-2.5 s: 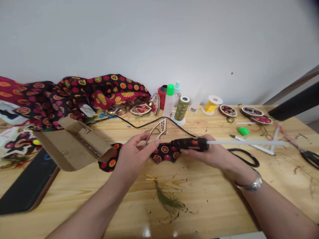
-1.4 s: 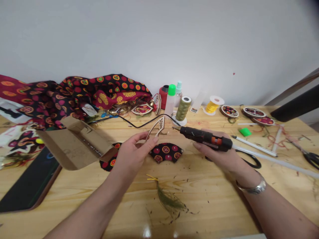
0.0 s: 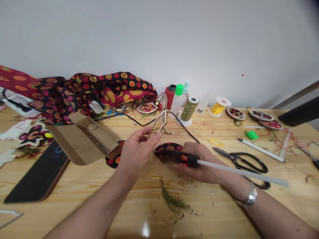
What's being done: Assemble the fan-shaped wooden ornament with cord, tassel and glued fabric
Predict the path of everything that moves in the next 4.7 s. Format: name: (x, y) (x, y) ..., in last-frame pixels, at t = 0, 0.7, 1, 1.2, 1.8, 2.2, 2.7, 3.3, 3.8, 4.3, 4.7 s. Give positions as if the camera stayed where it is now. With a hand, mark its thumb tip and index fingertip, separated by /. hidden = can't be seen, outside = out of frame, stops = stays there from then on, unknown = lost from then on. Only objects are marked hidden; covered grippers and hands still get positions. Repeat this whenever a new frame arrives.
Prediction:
black hot glue gun: (182, 158) (248, 122) (255, 120) (248, 123) (236, 129) (229, 133) (214, 136) (205, 138) (202, 138) stops
fan-shaped wooden lattice frame: (159, 123) (161, 127) (171, 146) (173, 148) (172, 150) stops
left hand: (161, 133)/(153, 128) (165, 138)/(154, 128) (174, 152)/(169, 136) (174, 154)/(170, 136) (172, 157)/(169, 140) (171, 156)/(168, 140) (170, 156)/(168, 140) (170, 158)/(168, 142) (170, 158)/(168, 142) (169, 158)/(169, 138) (171, 154)/(171, 142)
right hand: (177, 165)/(181, 166) (259, 130)/(241, 145) (265, 124)/(247, 142) (256, 129)/(240, 144) (242, 135)/(229, 147) (231, 137)/(223, 149) (210, 140)/(204, 145) (202, 142)/(199, 151) (198, 142)/(195, 149) (198, 144)/(198, 153) (197, 144)/(195, 150)

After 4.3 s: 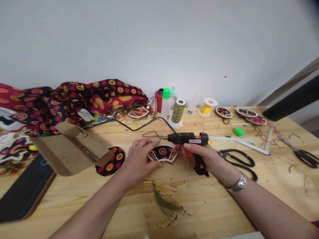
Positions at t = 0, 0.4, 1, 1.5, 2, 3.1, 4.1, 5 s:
black hot glue gun: (190, 140) (190, 140) (189, 140) (198, 137) (206, 130) (207, 131) (210, 128) (209, 127)
fan-shaped wooden lattice frame: (162, 153) (163, 153) (163, 153) (163, 154) (165, 153) (170, 153) (175, 152) (169, 142)
fan-shaped patterned fabric piece: (162, 152) (163, 152) (163, 152) (163, 153) (164, 153) (168, 153) (172, 151) (168, 140)
left hand: (160, 161)/(160, 141) (162, 157)/(162, 144) (162, 157)/(161, 145) (162, 157)/(160, 143) (166, 156)/(164, 143) (171, 157)/(171, 143) (170, 157)/(184, 136) (170, 145)/(162, 130)
right hand: (185, 145)/(186, 154) (185, 144)/(184, 151) (184, 145)/(185, 154) (195, 140)/(192, 148) (203, 134)/(201, 142) (204, 134)/(200, 142) (205, 130)/(202, 139) (205, 131)/(201, 139)

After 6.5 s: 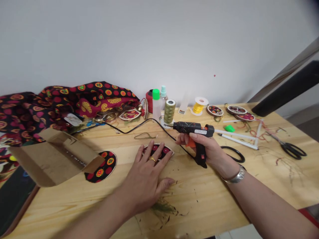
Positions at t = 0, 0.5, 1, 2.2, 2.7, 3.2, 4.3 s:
black hot glue gun: (194, 130) (195, 129) (201, 123) (228, 104) (200, 143) (194, 141) (192, 131)
left hand: (170, 178)/(172, 153) (170, 179)/(172, 153) (167, 173)/(169, 149) (153, 161)/(158, 149) (153, 160)/(158, 150) (152, 160)/(157, 149) (146, 154)/(152, 145)
right hand: (191, 135)/(189, 143) (192, 133)/(189, 141) (197, 125)/(193, 134) (216, 113)/(212, 114) (202, 139)/(201, 141) (197, 138)/(192, 138) (197, 131)/(194, 134)

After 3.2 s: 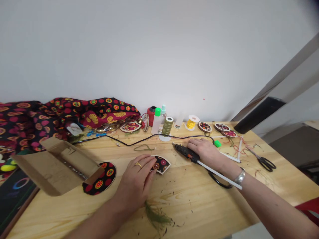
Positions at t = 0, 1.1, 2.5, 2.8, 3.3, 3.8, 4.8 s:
black hot glue gun: (188, 153) (187, 144) stops
left hand: (152, 170)/(158, 160) (147, 165)/(153, 156) (152, 169)/(150, 152) (151, 169)/(149, 153) (152, 168)/(152, 156) (152, 169)/(151, 157) (152, 170)/(149, 153)
right hand: (191, 151)/(187, 151) (192, 144)/(189, 147) (158, 172)/(160, 161) (158, 171)/(161, 163) (159, 171)/(161, 162) (157, 173)/(160, 156) (157, 172)/(162, 161)

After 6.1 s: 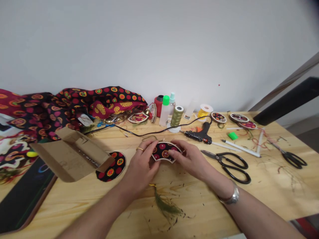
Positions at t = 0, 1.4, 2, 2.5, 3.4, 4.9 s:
fan-shaped patterned fabric piece: (165, 152) (165, 159) (166, 158) (164, 154) stops
left hand: (156, 157)/(159, 142) (160, 155)/(164, 147) (162, 157)/(166, 147) (159, 152)/(162, 143) (162, 154)/(164, 145) (156, 150)/(162, 145)
right hand: (169, 152)/(169, 143) (175, 151)/(172, 154) (175, 152)/(172, 147) (168, 167)/(172, 138) (169, 161)/(168, 145) (170, 156)/(170, 140)

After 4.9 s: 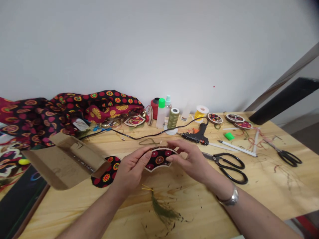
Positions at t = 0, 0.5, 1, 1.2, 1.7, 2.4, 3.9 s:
left hand: (152, 153)/(158, 149) (154, 155)/(160, 149) (152, 156)/(157, 151) (151, 157)/(155, 153) (151, 157)/(155, 154) (151, 157)/(154, 156) (159, 160)/(155, 148)
right hand: (167, 159)/(167, 143) (170, 153)/(171, 156) (169, 153)/(170, 158) (168, 152)/(167, 151) (164, 172)/(166, 147) (165, 168)/(168, 159) (204, 133)/(194, 135)

